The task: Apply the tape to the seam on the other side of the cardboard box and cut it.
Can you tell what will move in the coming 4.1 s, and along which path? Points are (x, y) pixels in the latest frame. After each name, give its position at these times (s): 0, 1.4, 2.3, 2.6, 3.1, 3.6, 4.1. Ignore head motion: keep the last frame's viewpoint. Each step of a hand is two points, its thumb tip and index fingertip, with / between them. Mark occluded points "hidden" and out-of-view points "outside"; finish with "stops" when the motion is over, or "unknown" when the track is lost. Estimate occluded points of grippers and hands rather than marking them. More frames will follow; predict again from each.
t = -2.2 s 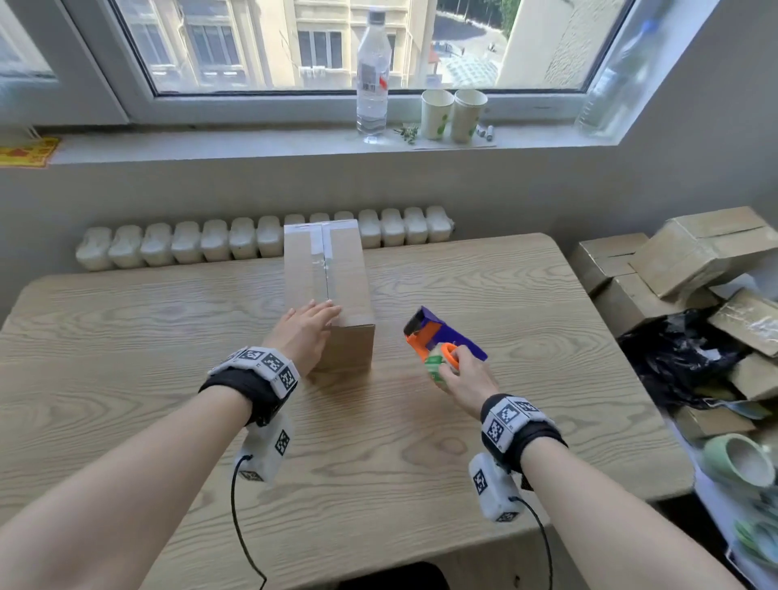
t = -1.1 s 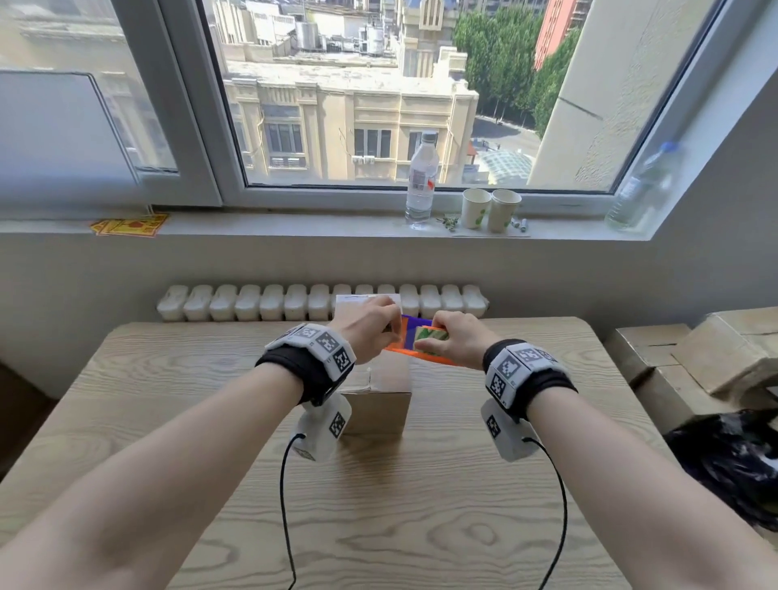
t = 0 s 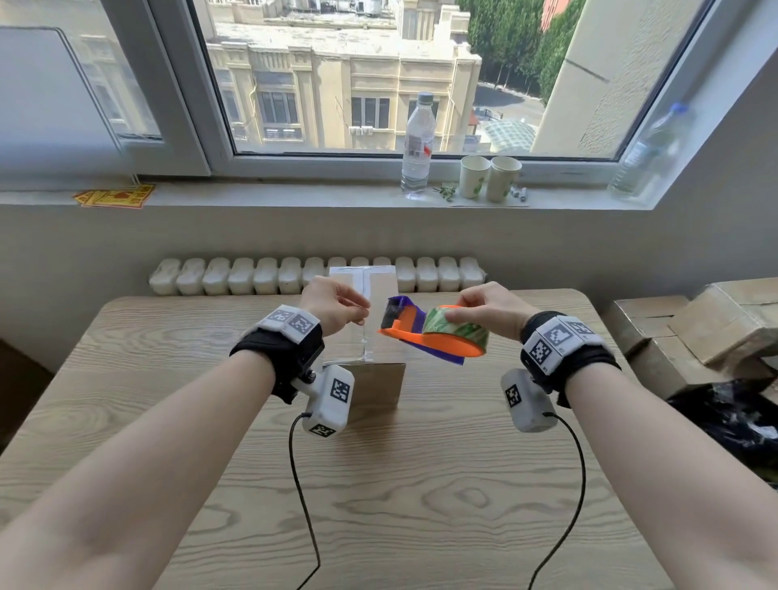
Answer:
taped cardboard box: (367, 335) (367, 335) (373, 322) (381, 320) stops
orange and purple tape dispenser: (433, 331) (434, 372) (446, 374) (454, 376) (486, 388) (507, 378) (490, 379)
left hand: (366, 312)/(367, 308) (330, 355)/(321, 363) (392, 373)/(400, 352) (407, 386)/(410, 350) (401, 386)/(407, 352) (405, 391)/(412, 352) (415, 391)/(417, 344)
right hand: (442, 313)/(457, 322) (410, 352)/(446, 347) (441, 340)/(455, 345) (450, 350)/(458, 358) (476, 360)/(495, 376) (494, 349)/(530, 361) (494, 354)/(510, 362)

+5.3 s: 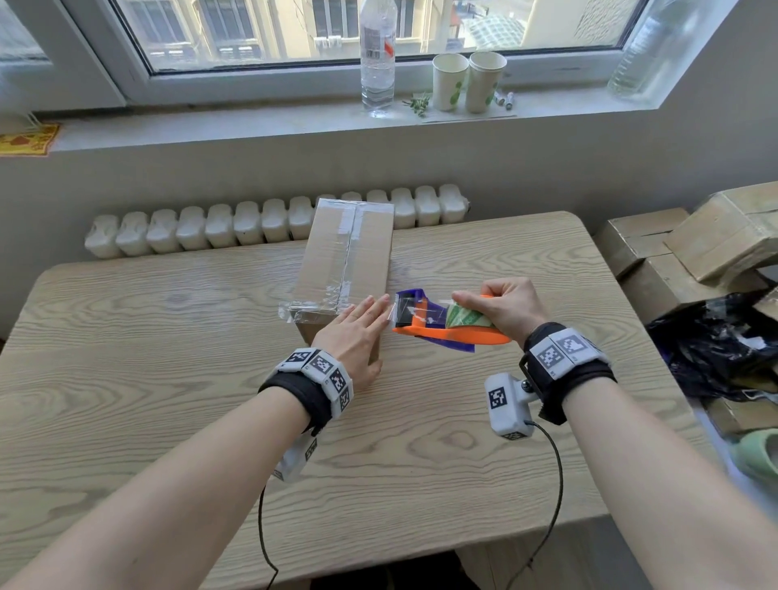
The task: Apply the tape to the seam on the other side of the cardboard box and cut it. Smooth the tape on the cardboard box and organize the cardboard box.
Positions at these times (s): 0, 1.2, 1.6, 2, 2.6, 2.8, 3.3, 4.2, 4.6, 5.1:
orange and purple tape dispenser: (447, 321) (466, 295) (426, 330) (400, 360) (389, 381) (380, 385) stops
left hand: (383, 357)/(393, 299) (378, 361)/(408, 316) (354, 334)/(342, 283) (326, 337)/(305, 298) (308, 322)/(295, 293) (309, 320)/(292, 291) (322, 313)/(313, 294) (308, 310)/(313, 300) (311, 303)/(310, 313) (312, 301)/(310, 311)
right hand: (453, 293)/(489, 306) (467, 260)/(495, 282) (443, 317)/(459, 333) (422, 360)/(438, 365) (422, 372)/(426, 366) (395, 343)/(402, 303) (376, 314)/(378, 294) (367, 315)/(340, 291) (390, 313)/(378, 295) (384, 311)/(380, 294)

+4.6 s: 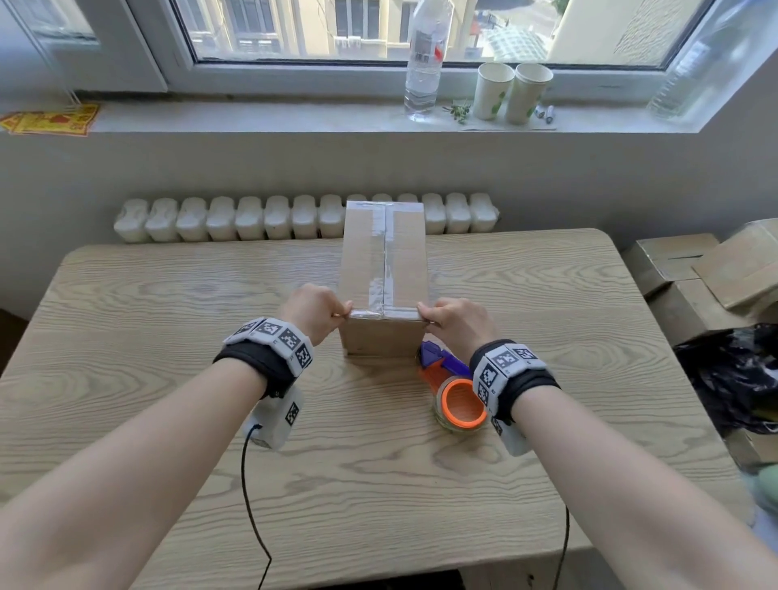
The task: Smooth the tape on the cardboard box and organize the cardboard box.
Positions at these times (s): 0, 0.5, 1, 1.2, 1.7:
taped cardboard box: (384, 275) (385, 274) (361, 285) (361, 284) (357, 289)
left hand: (350, 305)/(347, 315) (351, 303)/(347, 312) (345, 339)/(351, 323) (350, 353)/(345, 345) (374, 333)/(371, 285)
right hand: (428, 320)/(416, 301) (422, 317)/(417, 300) (412, 332)/(419, 290) (394, 355)/(393, 308) (393, 350)/(392, 319)

